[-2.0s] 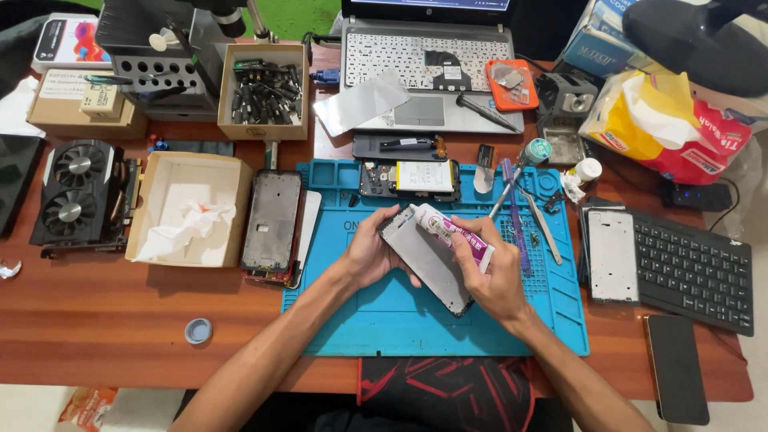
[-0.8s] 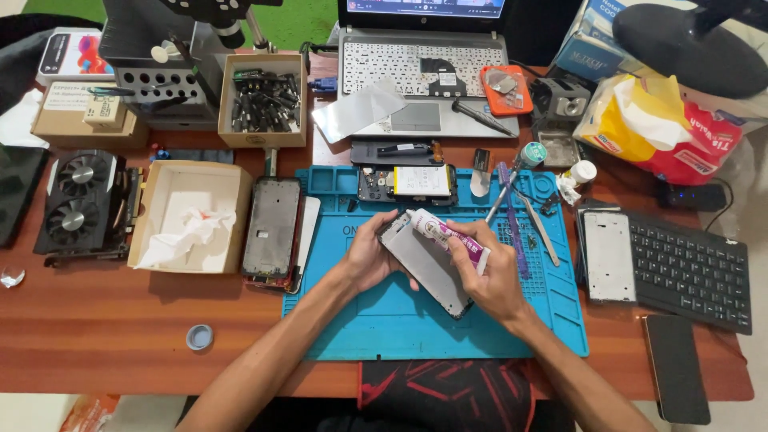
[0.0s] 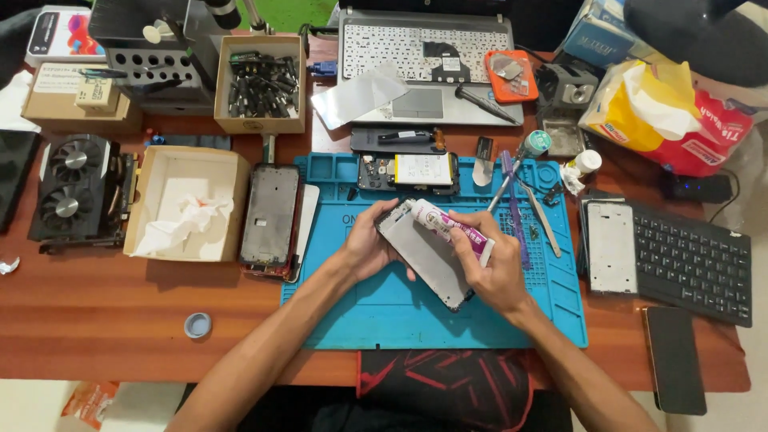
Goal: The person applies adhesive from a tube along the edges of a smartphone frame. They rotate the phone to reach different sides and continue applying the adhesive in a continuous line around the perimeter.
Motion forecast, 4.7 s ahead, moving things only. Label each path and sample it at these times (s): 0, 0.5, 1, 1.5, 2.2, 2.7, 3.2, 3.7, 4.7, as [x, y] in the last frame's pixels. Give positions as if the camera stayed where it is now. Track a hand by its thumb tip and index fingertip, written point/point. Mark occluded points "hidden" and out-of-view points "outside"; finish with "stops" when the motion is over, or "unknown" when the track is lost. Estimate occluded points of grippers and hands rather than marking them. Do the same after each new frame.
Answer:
smartphone frame with silver plate: [426, 257] [427, 258] [426, 258] [418, 289] stops
white and purple adhesive tube: [454, 230] [451, 231] [453, 232] [441, 250] [435, 252] stops
left hand: [395, 198]/[428, 218] [397, 199]/[427, 220] [396, 197]/[426, 221] [416, 219]/[433, 233] stops
right hand: [454, 234]/[451, 221] [452, 234]/[449, 223] [453, 235]/[449, 223] [448, 253]/[438, 237] [442, 259]/[432, 245] stops

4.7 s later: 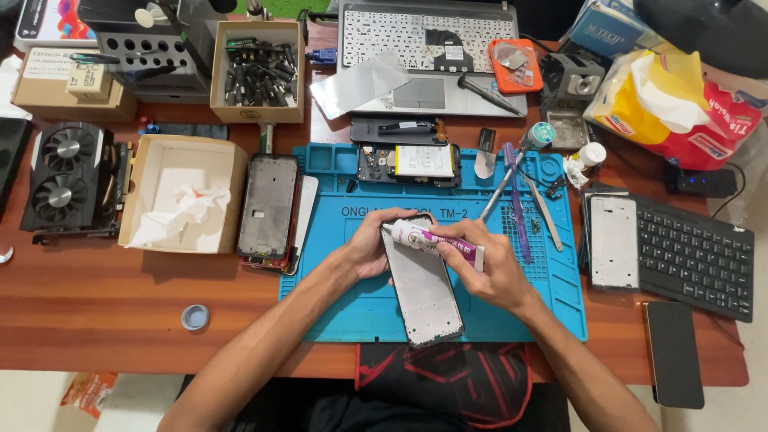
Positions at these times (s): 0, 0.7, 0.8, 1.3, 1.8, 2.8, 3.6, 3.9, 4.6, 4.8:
smartphone frame with silver plate: [422, 281] [426, 278] [426, 277] [427, 277] [427, 276] [433, 261] stops
white and purple adhesive tube: [434, 242] [435, 241] [438, 240] [437, 241] [436, 244] [457, 231] stops
left hand: [418, 212]/[434, 225] [417, 209]/[436, 224] [416, 205]/[435, 224] [416, 207]/[436, 225] [418, 205]/[438, 223] [406, 195]/[431, 212] [403, 196]/[420, 214] [403, 197]/[421, 214] [407, 201]/[427, 202] [408, 200]/[428, 204]
right hand: [441, 248]/[434, 236] [443, 247]/[434, 237] [444, 246]/[436, 235] [444, 249]/[434, 237] [444, 250]/[437, 238] [461, 232]/[455, 220] stops

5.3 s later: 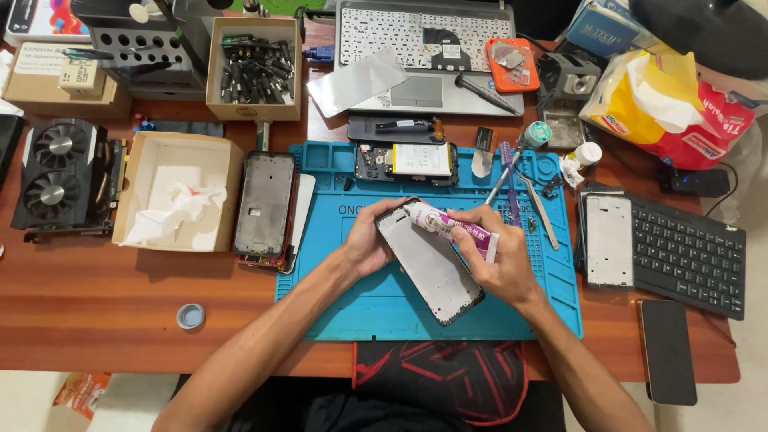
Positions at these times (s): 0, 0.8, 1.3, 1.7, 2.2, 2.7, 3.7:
white and purple adhesive tube: [455, 229] [450, 231] [447, 232] [447, 233] [443, 233] stops
right hand: [456, 232]/[452, 222] [452, 234]/[449, 224] [450, 235]/[445, 226] [449, 237]/[445, 226] [447, 237]/[440, 228] [447, 236]/[439, 226] [441, 239]/[433, 230]

